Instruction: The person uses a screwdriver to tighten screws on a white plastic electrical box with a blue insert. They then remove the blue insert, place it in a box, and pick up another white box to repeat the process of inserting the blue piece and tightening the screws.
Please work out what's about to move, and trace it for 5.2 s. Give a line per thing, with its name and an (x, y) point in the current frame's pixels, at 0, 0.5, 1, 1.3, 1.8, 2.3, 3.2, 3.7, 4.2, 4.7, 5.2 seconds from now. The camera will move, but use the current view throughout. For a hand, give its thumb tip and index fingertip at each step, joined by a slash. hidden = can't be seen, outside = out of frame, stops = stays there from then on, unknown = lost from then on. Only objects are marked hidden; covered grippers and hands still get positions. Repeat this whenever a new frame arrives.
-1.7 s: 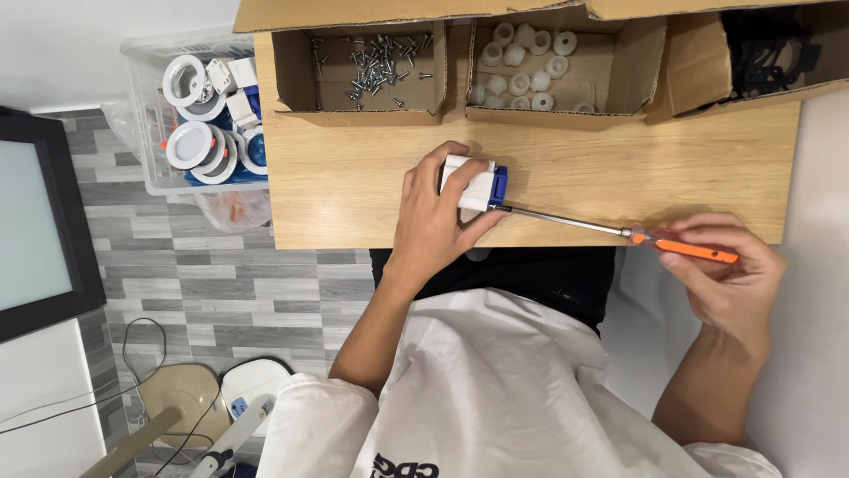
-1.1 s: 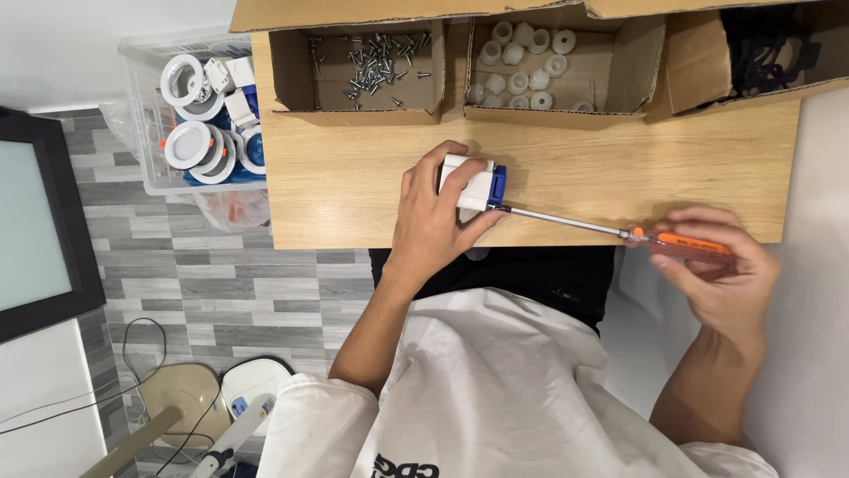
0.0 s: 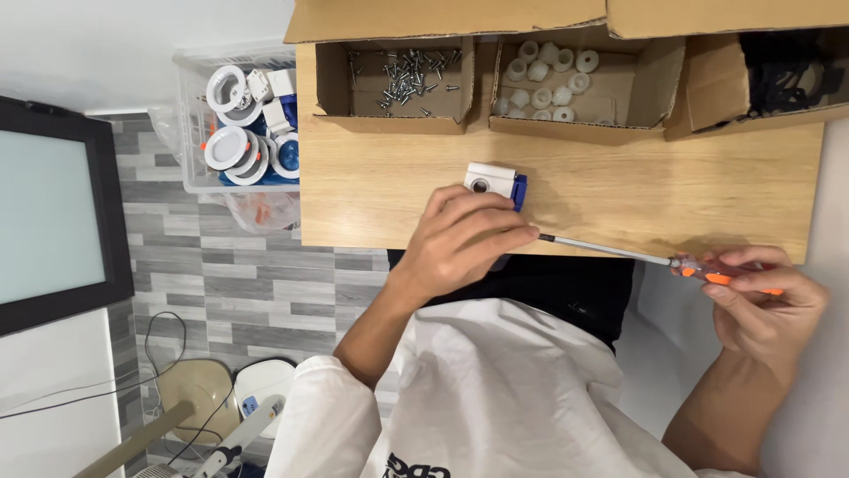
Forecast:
white plastic electrical box with blue insert: (495, 187) (495, 187) (498, 195) (500, 206) (500, 214) stops
orange-handled screwdriver: (666, 262) (669, 262) (680, 246) (674, 246) (656, 247) (650, 254) (640, 253) stops
left hand: (515, 228)/(532, 232) (437, 96)/(398, 104) (531, 227)/(511, 169) (534, 242)/(516, 195) (532, 240)/(514, 208) (532, 240)/(520, 211) stops
right hand: (707, 291)/(736, 286) (713, 294)/(740, 289) (766, 261)/(762, 251) (766, 258)/(758, 251) (737, 256)/(738, 250) (732, 252)/(722, 255) (716, 244)/(695, 234) (682, 270)/(705, 250) (693, 263)/(703, 252) (696, 258)/(698, 246) (714, 248)/(692, 245)

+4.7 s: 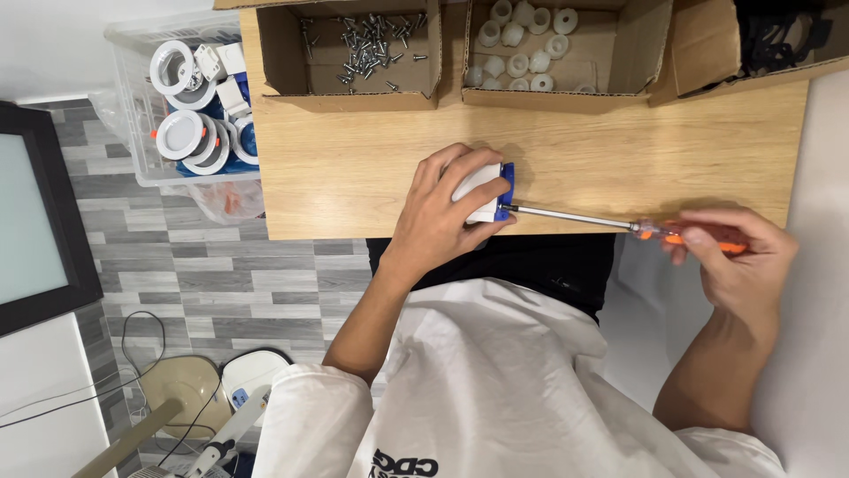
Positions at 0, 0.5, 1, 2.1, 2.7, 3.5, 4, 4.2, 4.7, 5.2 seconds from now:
left hand: (518, 214)/(504, 187) (517, 212)/(503, 187) (517, 213)/(504, 188) (499, 211)/(505, 189) stops
right hand: (684, 227)/(685, 214) (703, 216)/(679, 213) (678, 242)/(697, 225) (690, 235)/(694, 219) (700, 224)/(688, 223) (685, 242)/(694, 223) (688, 238)/(691, 221) (682, 249)/(706, 229) (671, 254)/(697, 233) (676, 263)/(694, 240)

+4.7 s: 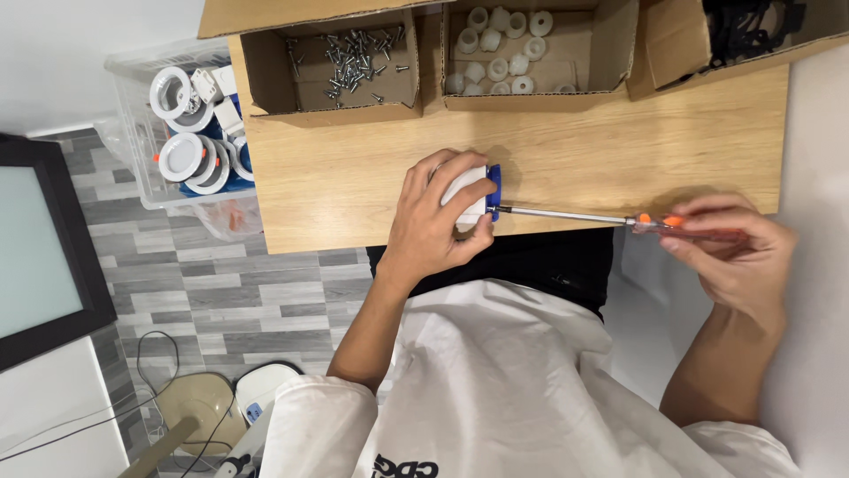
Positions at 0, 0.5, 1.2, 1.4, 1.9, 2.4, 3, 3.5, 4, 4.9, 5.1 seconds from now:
orange-handled screwdriver: (625, 220) (622, 226) (635, 237) (642, 234) (638, 235) (646, 211) (646, 203) (643, 217) (635, 217) (624, 221) (623, 220)
left hand: (487, 210)/(490, 190) (488, 209)/(491, 191) (497, 225)/(500, 226) (482, 221)/(473, 220) (383, 79)/(360, 85) (498, 236)/(476, 157) (500, 228)/(476, 183) (495, 213)/(491, 196) (494, 211)/(495, 195) stops
right hand: (663, 245)/(686, 223) (669, 254)/(685, 230) (697, 261)/(711, 241) (703, 260)/(718, 239) (698, 262)/(713, 240) (736, 222)/(733, 204) (753, 216)/(734, 198) (751, 230)/(736, 206) (738, 233)/(726, 209) (681, 242)/(692, 219) (672, 242)/(679, 238)

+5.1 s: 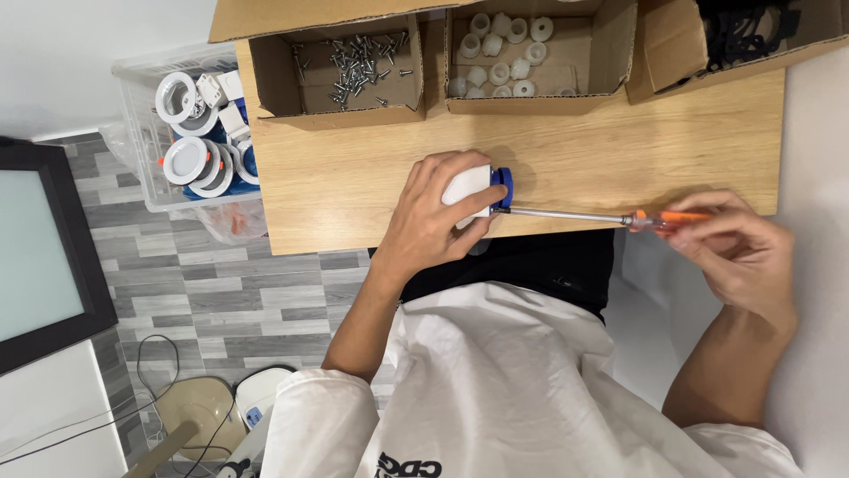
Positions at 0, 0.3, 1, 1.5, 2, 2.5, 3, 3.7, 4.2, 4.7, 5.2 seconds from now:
right hand: (672, 241)/(679, 237) (684, 210)/(661, 220) (706, 235)/(668, 211) (670, 243)/(683, 232) (675, 223)/(673, 218) (688, 216)/(664, 210) (670, 241)/(690, 221) (666, 241)/(688, 210) (665, 240)/(686, 224) (685, 221)/(682, 212) (689, 216)/(679, 213)

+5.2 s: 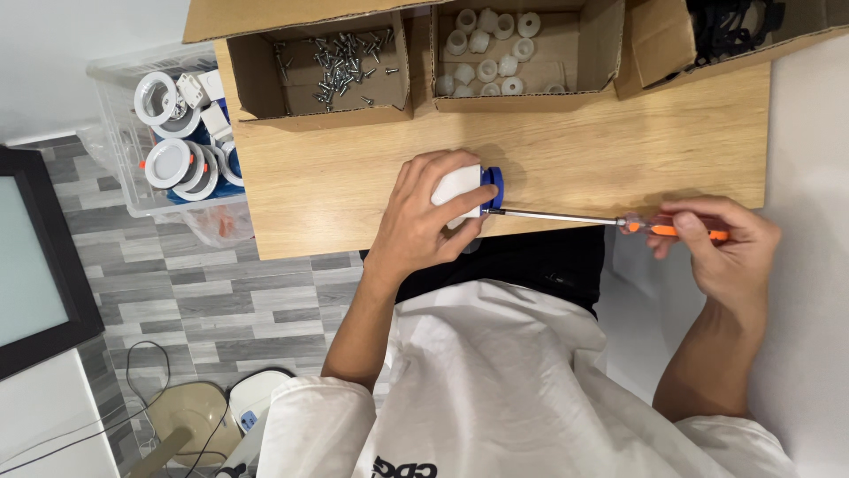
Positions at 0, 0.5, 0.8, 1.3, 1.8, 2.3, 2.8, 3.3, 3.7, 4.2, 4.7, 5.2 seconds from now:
orange-handled screwdriver: (616, 222) (616, 221) (617, 221) (615, 223) (616, 221) (619, 223) (630, 228) (657, 220) (658, 219) (670, 189) (644, 209) (623, 211)
left hand: (484, 207)/(493, 191) (486, 206)/(493, 189) (483, 212)/(492, 188) (480, 208)/(491, 189) (483, 207)/(489, 191) (486, 206)/(489, 192) (490, 202)/(489, 192) (466, 201)/(458, 197) (331, 77)/(317, 83) (471, 185)/(452, 154) (504, 221)/(487, 180) (502, 211)/(495, 192)
right hand: (679, 211)/(669, 209) (680, 220)/(670, 196) (670, 233)/(684, 204) (673, 221)/(675, 206) (681, 214)/(675, 203) (686, 213)/(674, 209) (690, 248)/(703, 230) (722, 242)/(736, 226) (726, 240)/(737, 223) (741, 227)/(751, 207) (728, 225)/(731, 208) (696, 222)/(699, 206)

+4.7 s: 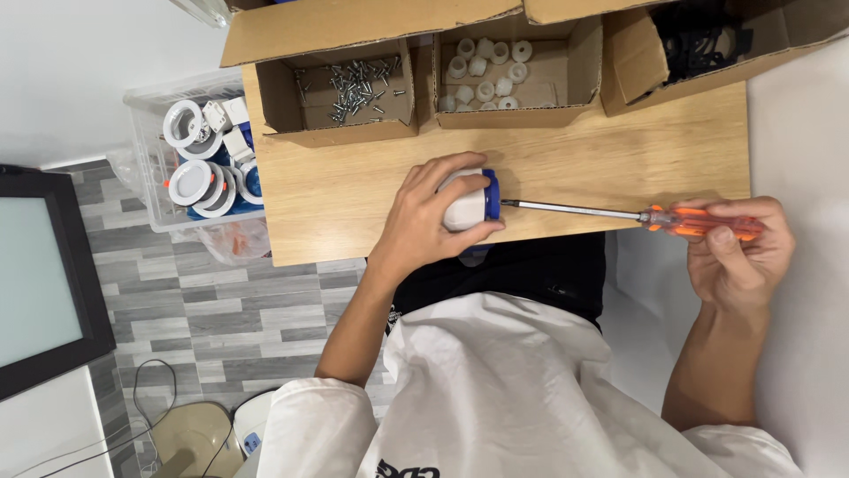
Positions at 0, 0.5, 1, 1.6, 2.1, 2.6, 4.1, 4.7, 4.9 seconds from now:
orange-handled screwdriver: (638, 216) (619, 218) stops
left hand: (503, 223)/(487, 185) (502, 213)/(494, 196) (500, 211)/(498, 193) stops
right hand: (718, 229)/(720, 213) (688, 227)/(690, 212) (689, 226)/(690, 212) (680, 214)/(664, 212) (653, 242)/(670, 226) (661, 229)/(656, 219) (655, 244)/(670, 222) (656, 240)/(676, 213) (662, 236)/(667, 199)

